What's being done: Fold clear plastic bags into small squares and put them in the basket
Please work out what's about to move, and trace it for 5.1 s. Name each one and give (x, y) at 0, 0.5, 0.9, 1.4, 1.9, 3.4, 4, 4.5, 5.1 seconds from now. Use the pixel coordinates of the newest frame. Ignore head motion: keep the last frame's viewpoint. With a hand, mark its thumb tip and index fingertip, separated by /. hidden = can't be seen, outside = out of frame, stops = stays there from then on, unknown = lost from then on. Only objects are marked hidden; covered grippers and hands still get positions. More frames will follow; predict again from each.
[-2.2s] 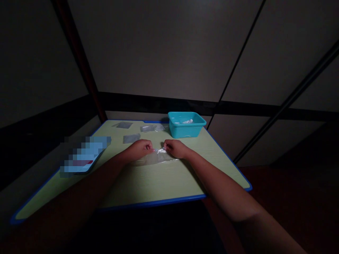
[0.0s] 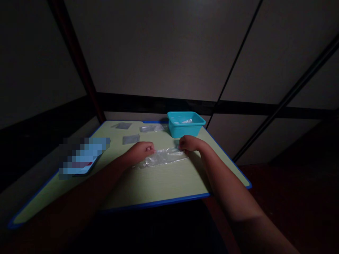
left hand: (155, 151)/(152, 154) (157, 153)/(156, 153) (156, 151)/(155, 153) (157, 153)/(149, 158) (152, 147)/(148, 149) (151, 139)/(151, 142) stops
right hand: (180, 148)/(181, 151) (174, 148)/(176, 148) (176, 151)/(176, 151) (179, 151)/(178, 151) (179, 144)/(185, 146) (168, 146)/(169, 147) (167, 149)/(167, 145) stops

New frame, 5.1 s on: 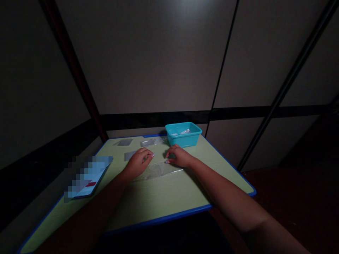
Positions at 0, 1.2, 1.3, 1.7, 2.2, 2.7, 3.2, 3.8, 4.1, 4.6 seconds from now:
left hand: (153, 155)/(153, 157) (153, 157)/(154, 159) (154, 157)/(155, 159) (154, 157)/(155, 159) (155, 159)/(154, 160) (154, 163)/(154, 164) (155, 163)/(153, 166) (155, 169)/(150, 169) (153, 167)/(149, 170) (153, 166)/(147, 170)
right hand: (168, 162)/(166, 158) (168, 164)/(166, 159) (168, 164)/(166, 159) (168, 164)/(166, 159) (168, 162)/(167, 158) (168, 162)/(166, 160) (168, 162)/(168, 161) (168, 162)/(169, 163) (168, 162)/(170, 163) (174, 159)/(178, 161)

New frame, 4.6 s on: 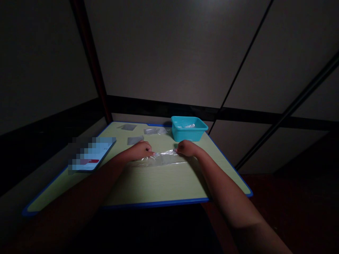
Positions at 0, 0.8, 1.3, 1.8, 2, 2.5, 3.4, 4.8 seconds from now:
left hand: (154, 154)/(149, 157) (154, 153)/(148, 157) (154, 153)/(148, 155) (155, 154)/(149, 156) (155, 154)/(149, 156) (154, 154)/(149, 156) (155, 151)/(149, 155) (161, 152)/(162, 146)
right hand: (176, 151)/(179, 154) (181, 153)/(185, 157) (183, 155)/(187, 158) (183, 155)/(187, 157) (183, 155)/(187, 157) (183, 155)/(187, 157) (181, 154)/(187, 158) (187, 160)/(189, 158)

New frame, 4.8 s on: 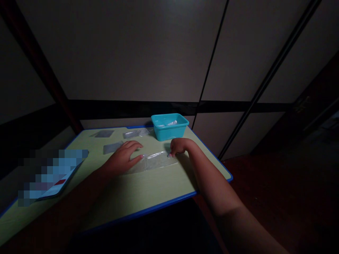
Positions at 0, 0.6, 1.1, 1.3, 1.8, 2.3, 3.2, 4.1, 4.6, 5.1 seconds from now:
left hand: (143, 156)/(143, 149) (152, 176)/(160, 167) (145, 164)/(153, 156) (146, 166)/(154, 158) (147, 169)/(154, 158) (146, 169)/(151, 156) (129, 141)/(130, 143) (138, 158)/(132, 160) (138, 164)/(134, 164) (138, 162)/(137, 160)
right hand: (172, 158)/(175, 156) (168, 156)/(174, 154) (160, 167)/(167, 168) (160, 166)/(167, 168) (163, 156)/(173, 164) (157, 154)/(165, 161) (155, 148)/(159, 156) (156, 141)/(159, 147) (154, 146)/(158, 151) (154, 150)/(158, 152)

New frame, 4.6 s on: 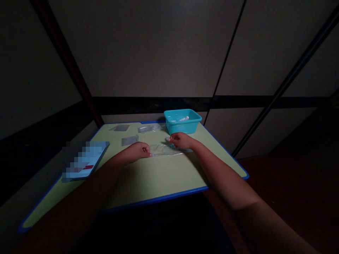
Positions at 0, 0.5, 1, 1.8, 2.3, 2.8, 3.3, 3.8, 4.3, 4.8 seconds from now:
left hand: (153, 156)/(148, 155) (153, 154)/(151, 152) (151, 160)/(151, 157) (155, 149)/(152, 147) (154, 153)/(154, 148) (155, 153)/(156, 143) (161, 153)/(165, 144) (177, 178)/(174, 156) (164, 161)/(155, 146) (155, 151)/(149, 151)
right hand: (167, 140)/(171, 145) (166, 143)/(171, 146) (166, 144)/(171, 147) (167, 149)/(170, 147) (162, 148)/(164, 148) (164, 144)/(164, 149) (167, 139)/(166, 144) (169, 136)/(169, 145) (168, 136)/(168, 146) (172, 129)/(169, 138)

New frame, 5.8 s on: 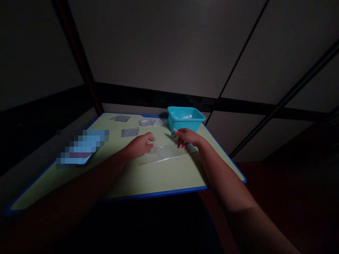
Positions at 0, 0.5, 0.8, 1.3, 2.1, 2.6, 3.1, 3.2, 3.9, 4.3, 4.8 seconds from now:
left hand: (154, 145)/(154, 142) (162, 150)/(164, 140) (168, 169)/(174, 156) (156, 145)/(156, 145) (157, 150)/(154, 148) (158, 145)/(149, 148) (154, 144)/(147, 145) (155, 144)/(148, 145) (152, 144)/(148, 143) (149, 148)/(151, 143) (145, 149)/(149, 147)
right hand: (174, 129)/(175, 138) (177, 130)/(180, 135) (177, 133)/(179, 137) (171, 146)/(168, 144) (168, 147)/(168, 146) (168, 148)/(168, 146) (169, 138)/(171, 139) (166, 141)/(168, 142) (161, 149)/(154, 149) (160, 150)/(153, 150) (159, 149)/(157, 149)

